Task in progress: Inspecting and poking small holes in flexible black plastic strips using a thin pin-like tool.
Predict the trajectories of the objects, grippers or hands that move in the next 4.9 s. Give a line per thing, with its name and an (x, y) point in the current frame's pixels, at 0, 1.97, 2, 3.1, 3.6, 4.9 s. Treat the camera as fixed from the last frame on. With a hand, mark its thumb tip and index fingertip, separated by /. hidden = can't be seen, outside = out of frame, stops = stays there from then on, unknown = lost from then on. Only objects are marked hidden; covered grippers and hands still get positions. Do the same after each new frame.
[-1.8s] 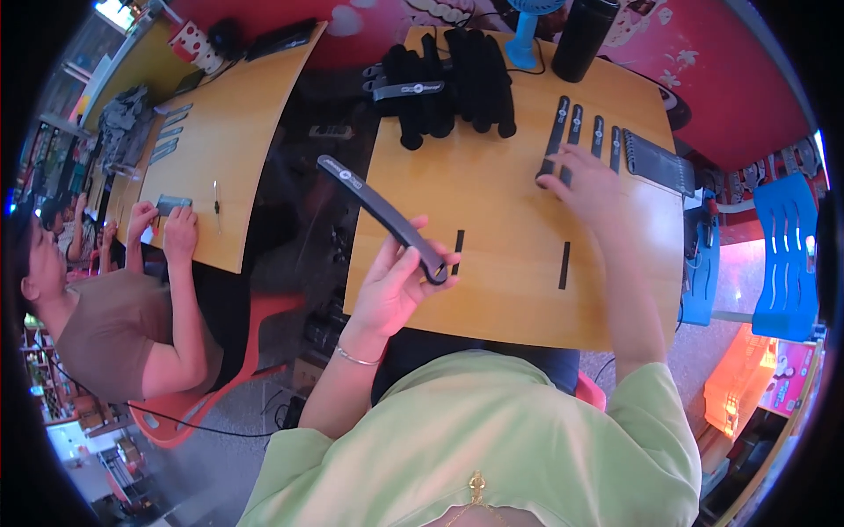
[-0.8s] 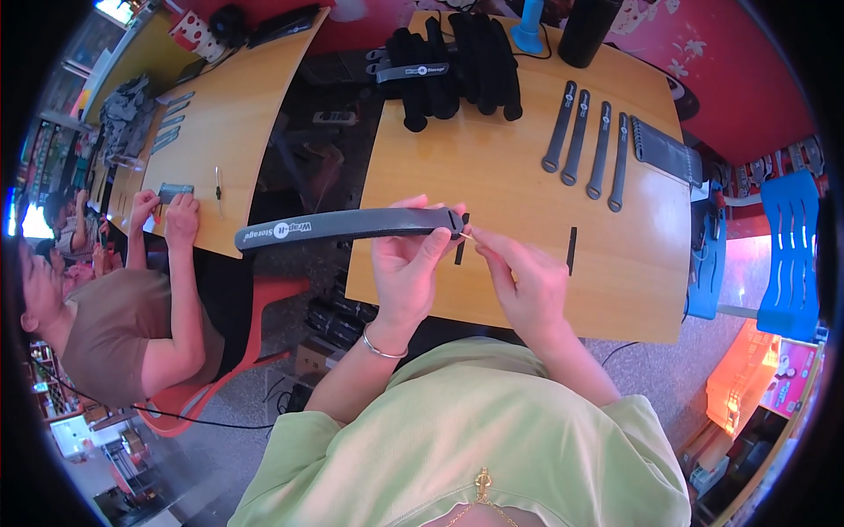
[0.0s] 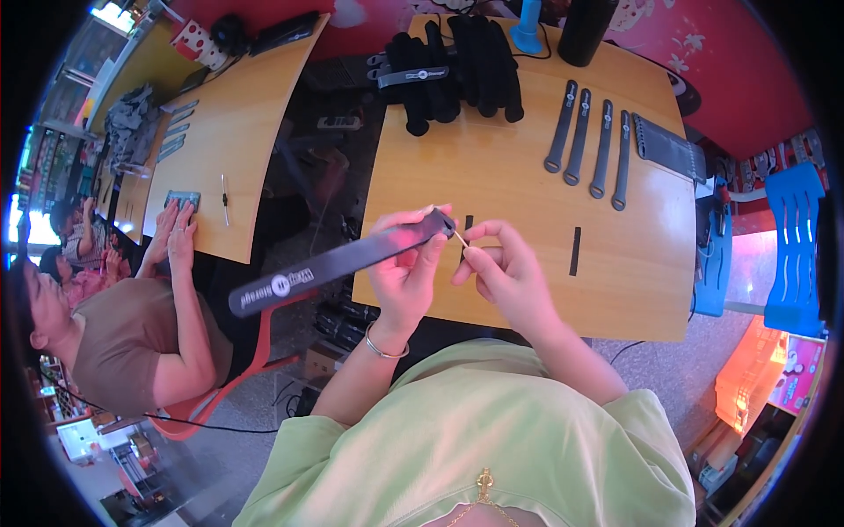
stack of black plastic strips: (346, 261) (370, 254) (370, 254) (357, 211) (373, 199) (422, 166)
thin pin tool: (460, 238) (449, 225) (450, 225) (451, 229) hidden hidden
left hand: (447, 237)/(421, 211) (438, 225)/(424, 208) (438, 224)/(425, 207) (440, 217)/(439, 198) (441, 217)/(445, 201) (487, 234)/(476, 243)
right hand: (474, 252)/(474, 230) (467, 235)/(473, 214) (467, 234)/(473, 214) (465, 236)/(459, 212) (481, 232)/(466, 214) (509, 220)/(498, 218)

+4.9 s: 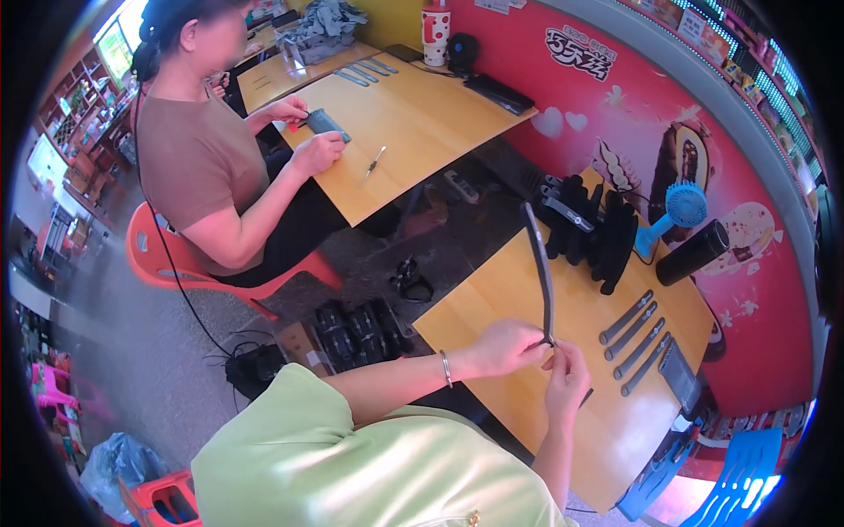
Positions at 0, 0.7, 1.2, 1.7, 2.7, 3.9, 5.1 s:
stack of black plastic strips: (543, 274) (537, 281) (497, 303) (486, 313) (587, 330) (513, 260) (506, 267)
single black plastic strip: hidden hidden hidden hidden (575, 360) (658, 272) (625, 295)
left hand: (549, 347)/(535, 348) (529, 357)/(512, 355) (535, 355)/(535, 349) (538, 342)/(544, 312) (559, 368)/(576, 359) (498, 279)/(516, 293) (529, 312)/(540, 296)
right hand: (565, 348)/(560, 342) (565, 343)/(560, 338) (557, 368)/(547, 355) (555, 371)/(552, 362) (589, 359)/(591, 356) (665, 299)/(667, 297) (549, 359)/(569, 337)

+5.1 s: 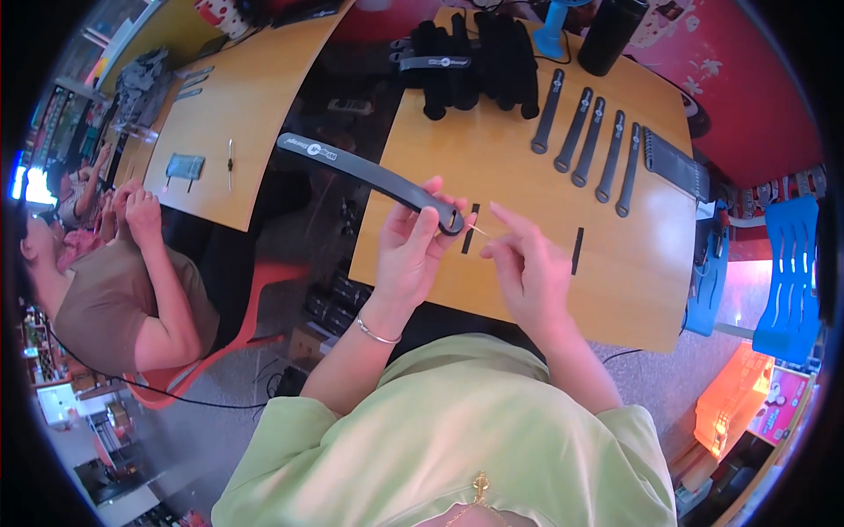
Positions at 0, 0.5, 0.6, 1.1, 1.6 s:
stack of black plastic strips: (374, 175) (356, 193) (354, 195) (345, 207) (345, 243)
thin pin tool: (481, 232) (461, 233) stops
left hand: (432, 205)/(439, 178) (429, 209)/(425, 185) (431, 212)/(425, 187) (439, 219)/(424, 190) (448, 225)/(427, 199)
right hand: (494, 241)/(499, 205) (478, 244)/(475, 222) (478, 244)/(473, 222) (481, 244)/(474, 223) (472, 237)/(472, 237)

